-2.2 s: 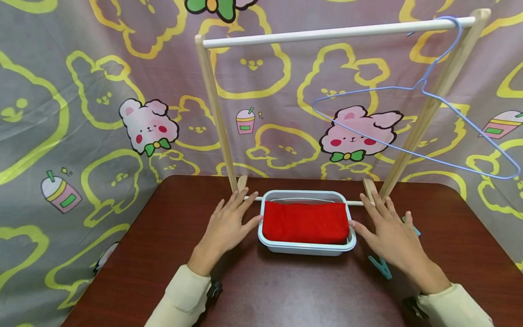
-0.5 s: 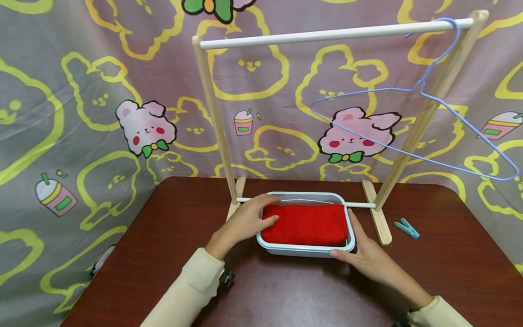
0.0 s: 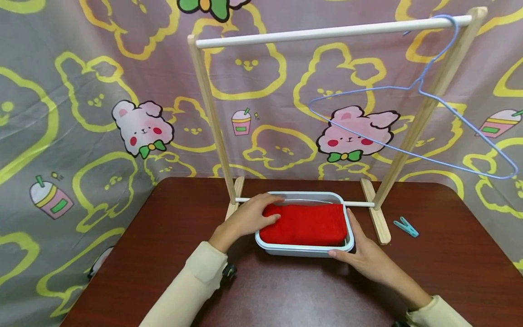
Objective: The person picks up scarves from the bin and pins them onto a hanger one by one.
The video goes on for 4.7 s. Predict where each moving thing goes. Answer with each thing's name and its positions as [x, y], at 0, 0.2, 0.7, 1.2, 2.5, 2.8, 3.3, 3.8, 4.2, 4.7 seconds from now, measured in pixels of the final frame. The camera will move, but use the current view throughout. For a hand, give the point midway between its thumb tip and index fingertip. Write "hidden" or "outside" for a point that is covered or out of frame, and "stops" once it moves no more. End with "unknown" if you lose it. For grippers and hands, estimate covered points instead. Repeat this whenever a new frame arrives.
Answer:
red scarf: [303, 224] [303, 224] [303, 224] [303, 224] [303, 224] [303, 224] [302, 223] [304, 217] [306, 213] [307, 206]
left hand: [282, 209] [283, 210] [284, 211] [283, 209] [281, 223] [282, 223] [281, 213] [284, 198] [286, 190] [290, 175]

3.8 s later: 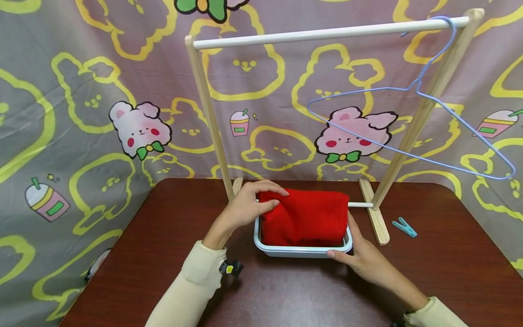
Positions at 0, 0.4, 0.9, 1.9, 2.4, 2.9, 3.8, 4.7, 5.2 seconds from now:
red scarf: [303, 218] [304, 214] [306, 207] [293, 183] [284, 180] [282, 180] [277, 175] [280, 176] [280, 179]
left hand: [283, 199] [284, 191] [288, 176] [272, 143] [265, 141] [263, 141] [257, 135] [259, 135] [261, 138]
right hand: [335, 228] [335, 229] [335, 229] [337, 230] [347, 217] [361, 193] [384, 168] [455, 110] [439, 133]

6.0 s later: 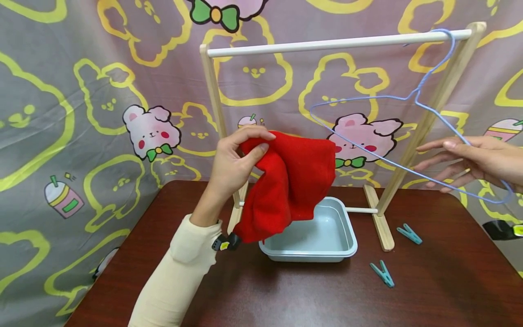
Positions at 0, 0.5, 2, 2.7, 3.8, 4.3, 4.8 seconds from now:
red scarf: [288, 181] [288, 179] [295, 179] [303, 165] [316, 169] [312, 179] [314, 184]
blue wire hanger: [412, 134] [413, 125] [387, 164] [354, 176] [332, 197] stops
left hand: [269, 141] [270, 142] [274, 138] [274, 120] [290, 120] [299, 127] [298, 134]
right hand: [432, 149] [433, 142] [410, 174] [378, 191] [365, 218] [364, 216] [363, 213]

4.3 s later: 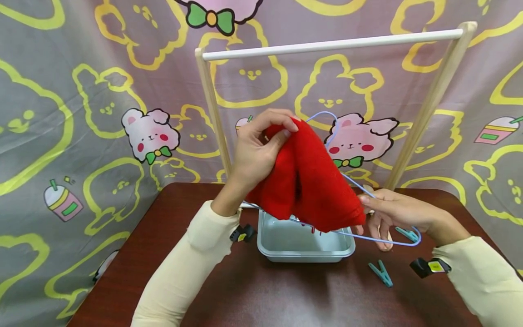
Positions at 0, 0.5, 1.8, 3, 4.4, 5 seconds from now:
red scarf: [306, 180] [308, 184] [306, 185] [307, 187] [311, 199] [313, 199]
blue wire hanger: [327, 201] [327, 197] [324, 196] [326, 191] [337, 174] [346, 160]
left hand: [293, 128] [293, 136] [289, 140] [289, 137] [296, 146] [296, 151]
right hand: [361, 215] [359, 213] [356, 212] [360, 208] [366, 193] [377, 179]

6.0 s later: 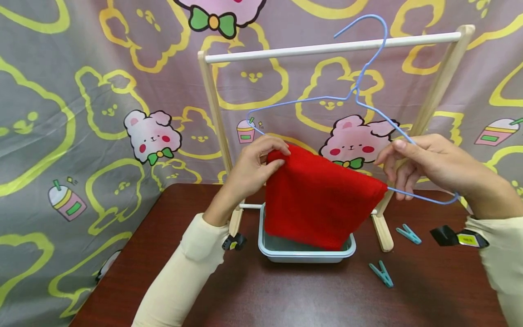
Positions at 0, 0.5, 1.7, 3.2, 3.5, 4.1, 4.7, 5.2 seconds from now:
red scarf: [319, 199] [320, 199] [316, 203] [308, 198] [311, 198] [315, 201] [323, 202] [325, 200]
blue wire hanger: [351, 138] [347, 135] [328, 139] [323, 133] [320, 133] [325, 134] [336, 134] [339, 131]
left hand: [287, 157] [288, 148] [340, 178] [347, 174] [358, 175] [330, 171] [288, 159] [288, 156]
right hand: [387, 158] [387, 155] [373, 154] [390, 158] [384, 157] [395, 159] [407, 158] [408, 155]

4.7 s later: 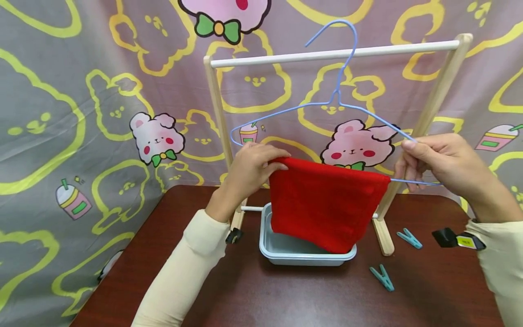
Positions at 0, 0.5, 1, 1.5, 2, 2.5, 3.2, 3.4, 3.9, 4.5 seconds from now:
red scarf: [324, 203] [326, 202] [327, 200] [326, 201] [321, 204] [319, 208] [320, 207] [319, 207] [313, 204] [309, 199]
blue wire hanger: [337, 137] [340, 134] [343, 132] [335, 133] [326, 133] [322, 137] [323, 138] [324, 138] [318, 136] [312, 132]
left hand: [290, 162] [290, 158] [269, 149] [250, 130] [251, 136] [249, 145] [241, 147] [241, 147] [235, 146] [233, 146]
right hand: [406, 162] [408, 158] [415, 158] [406, 154] [397, 150] [395, 150] [395, 150] [398, 149] [408, 160] [403, 202]

